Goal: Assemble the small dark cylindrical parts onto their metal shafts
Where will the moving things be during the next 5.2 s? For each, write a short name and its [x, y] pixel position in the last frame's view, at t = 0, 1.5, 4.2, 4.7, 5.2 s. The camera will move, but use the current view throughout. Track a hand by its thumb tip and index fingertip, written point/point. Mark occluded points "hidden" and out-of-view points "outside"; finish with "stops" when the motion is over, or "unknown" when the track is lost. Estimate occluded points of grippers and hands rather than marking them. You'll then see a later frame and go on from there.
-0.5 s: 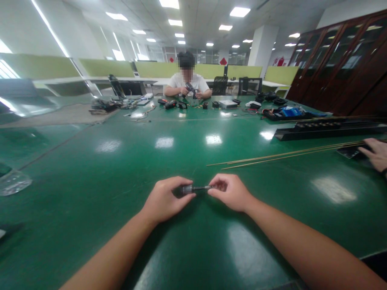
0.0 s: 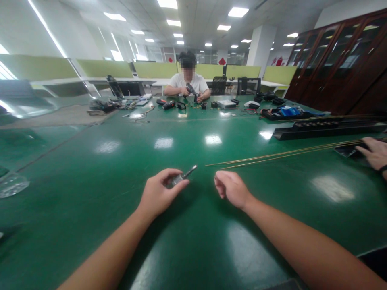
dark cylindrical part with metal shaft: [178, 179] outside hidden [176, 188] [192, 191]
left hand: [187, 182]/[182, 174] [187, 220]/[192, 202] unknown
right hand: [216, 173]/[217, 186] [201, 197]/[204, 197] [201, 213]/[199, 206] [206, 194]/[204, 188] [206, 200]/[203, 188]

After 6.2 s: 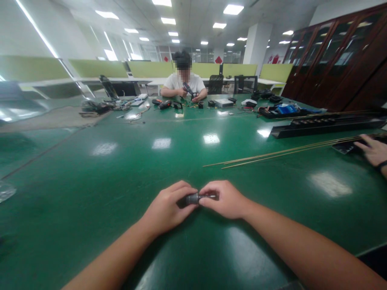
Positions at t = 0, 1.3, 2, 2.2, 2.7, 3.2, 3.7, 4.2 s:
right hand: [201, 201]/[198, 198] [204, 204]/[203, 199] [204, 204]/[204, 200] [204, 204]/[204, 199] [204, 204]/[204, 199] [203, 203]/[205, 197] stops

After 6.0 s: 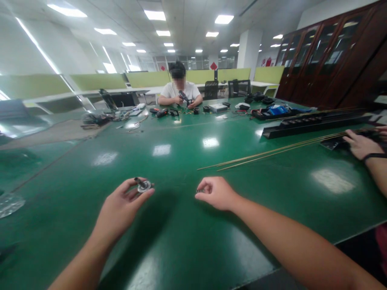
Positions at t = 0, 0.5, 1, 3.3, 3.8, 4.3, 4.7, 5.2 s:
dark cylindrical part with metal shaft: [143, 186] [101, 220] outside hidden [145, 191] [191, 196] [193, 192] [189, 187]
right hand: [197, 196]/[198, 192] [196, 200]/[197, 195] [193, 203]/[196, 200] [192, 221]/[192, 213] [195, 200]/[195, 196] [202, 198]/[198, 190] stops

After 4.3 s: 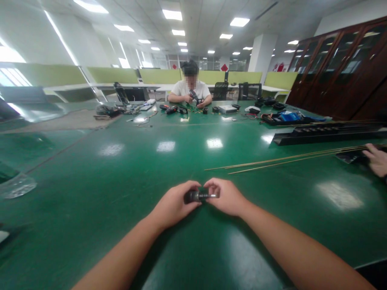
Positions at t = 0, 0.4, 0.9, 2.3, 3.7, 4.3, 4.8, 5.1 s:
dark cylindrical part with metal shaft: [197, 196] [200, 192] [197, 186] [199, 191] [197, 191] stops
left hand: [197, 204]/[201, 190] [200, 197]/[202, 186] [198, 192]/[199, 179] [202, 197]/[204, 188] unknown

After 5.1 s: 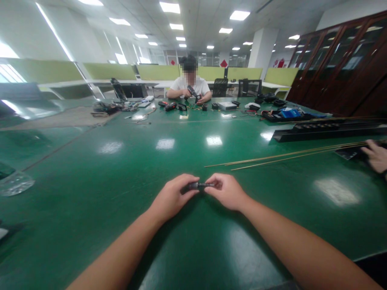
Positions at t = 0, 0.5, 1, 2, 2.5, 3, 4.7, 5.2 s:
dark cylindrical part with metal shaft: [195, 185] [193, 185] [192, 183] [137, 177] [97, 207] outside hidden hidden
left hand: [196, 191]/[199, 182] [194, 190]/[198, 180] [193, 188]/[196, 179] [150, 183]/[141, 178] unknown
right hand: [206, 190]/[206, 187] [206, 189]/[207, 186] [207, 187]/[207, 185] [209, 176]/[210, 183] [203, 186]/[204, 190] [200, 201]/[202, 201] [198, 214]/[196, 209] [198, 215]/[197, 210]

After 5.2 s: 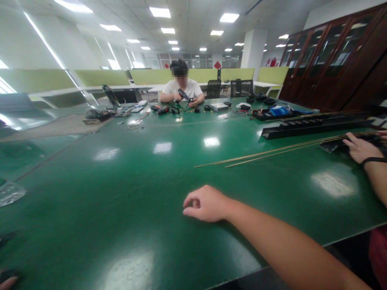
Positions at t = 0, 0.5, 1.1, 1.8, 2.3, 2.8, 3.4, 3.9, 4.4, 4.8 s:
dark cylindrical part with metal shaft: hidden [123, 196] [185, 192] [184, 191] [184, 192] [184, 192] [183, 192] [183, 192] stops
right hand: [184, 214]/[185, 209] [188, 202]/[188, 197] [195, 196]/[191, 188] [192, 196]/[190, 190] [192, 196]/[190, 194] [192, 196]/[191, 194] [193, 195]/[192, 194] [193, 195]/[192, 194] stops

